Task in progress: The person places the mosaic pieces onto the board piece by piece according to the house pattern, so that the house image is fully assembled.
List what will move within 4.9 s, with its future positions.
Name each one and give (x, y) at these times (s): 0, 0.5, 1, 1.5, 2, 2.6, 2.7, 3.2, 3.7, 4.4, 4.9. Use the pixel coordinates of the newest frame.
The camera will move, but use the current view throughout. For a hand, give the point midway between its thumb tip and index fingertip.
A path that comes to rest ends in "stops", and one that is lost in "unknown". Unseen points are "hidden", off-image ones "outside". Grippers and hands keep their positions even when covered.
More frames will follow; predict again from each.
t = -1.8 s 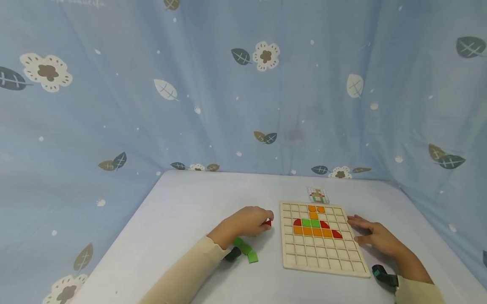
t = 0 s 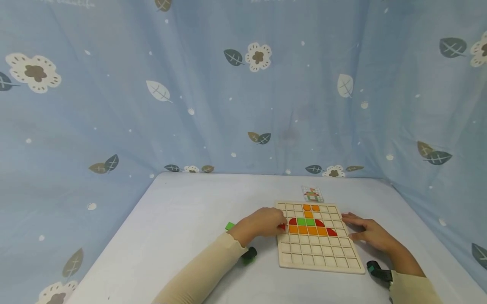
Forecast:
green square tile: (248, 233) (248, 233) (248, 233) (248, 233) (248, 233) (248, 233) (248, 233) (248, 232) (248, 233) (252, 229) (264, 226)
left hand: (282, 234) (281, 233) (281, 233) (281, 233) (270, 229) (253, 233) (251, 234) (246, 237) (245, 237) (250, 233) (263, 230)

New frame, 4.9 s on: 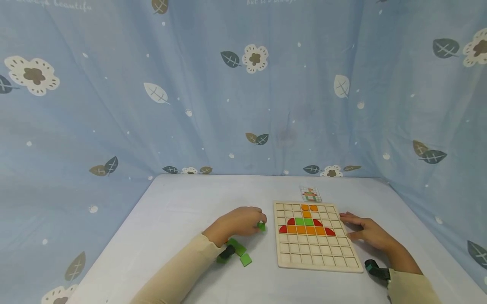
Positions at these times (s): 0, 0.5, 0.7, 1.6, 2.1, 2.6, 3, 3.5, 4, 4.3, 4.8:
green square tile: (262, 226) (278, 226) (285, 226) (309, 234) (316, 237) (324, 240) stops
left hand: (261, 230) (278, 230) (286, 231) (307, 239) (314, 243) (325, 245) (326, 245) (325, 245) (314, 238) (303, 239) (296, 239)

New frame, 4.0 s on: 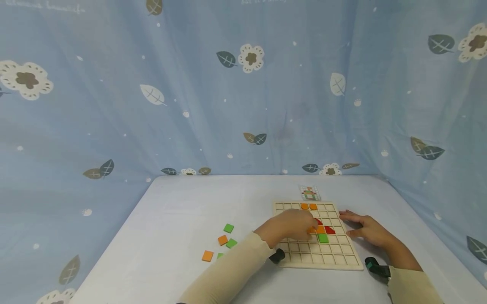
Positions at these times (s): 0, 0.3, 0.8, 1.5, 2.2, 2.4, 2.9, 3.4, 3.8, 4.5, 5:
green square tile: (229, 228) (229, 228) (229, 228) (229, 228) (229, 228) (229, 228) (229, 227) (229, 225) (230, 228) (232, 227) (244, 228)
left hand: (314, 237) (303, 237) (296, 238) (323, 245) (286, 236) (271, 232) (244, 228) (231, 229) (228, 232) (230, 232) (242, 230)

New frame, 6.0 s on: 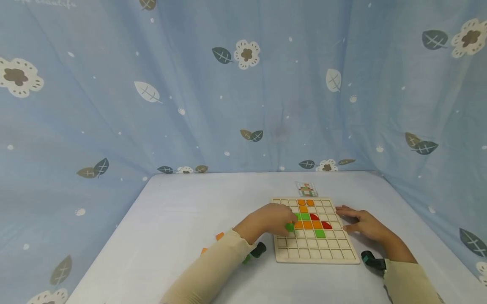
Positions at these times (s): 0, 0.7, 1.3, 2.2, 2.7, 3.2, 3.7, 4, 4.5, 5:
green square tile: (290, 227) (318, 238) (325, 242) stops
left hand: (291, 233) (317, 245) (328, 247) (319, 250) (317, 243) (297, 240) (275, 243) (261, 242) (244, 246) (240, 249)

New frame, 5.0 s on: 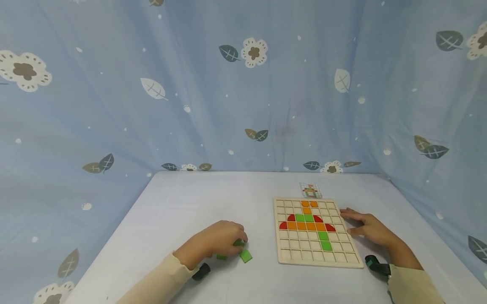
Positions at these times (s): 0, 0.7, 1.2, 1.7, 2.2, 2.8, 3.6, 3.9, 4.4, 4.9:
green square tile: (239, 243) (240, 247) (241, 247) (253, 244) (278, 243) (300, 248) (332, 256) (336, 257) (333, 258) (332, 257)
left hand: (242, 249) (240, 253) (239, 253) (252, 249) (276, 247) (301, 254) (334, 263) (339, 263) (335, 265) (333, 267)

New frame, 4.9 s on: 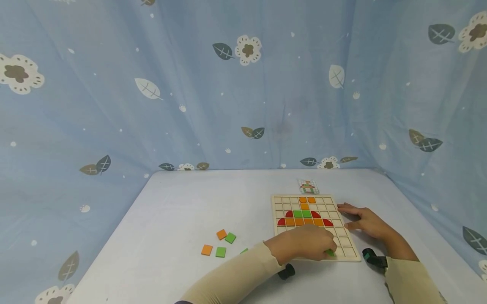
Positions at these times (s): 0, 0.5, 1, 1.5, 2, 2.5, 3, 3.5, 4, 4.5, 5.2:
green square tile: (244, 251) (244, 251) (244, 251) (244, 251) (244, 251) (245, 255) (244, 256) (249, 249) (264, 233) (276, 231) (289, 229)
left hand: (331, 261) (312, 254) (288, 251) (268, 248) (253, 249) (246, 261) (243, 262) (248, 254) (263, 238) (276, 236) (287, 233)

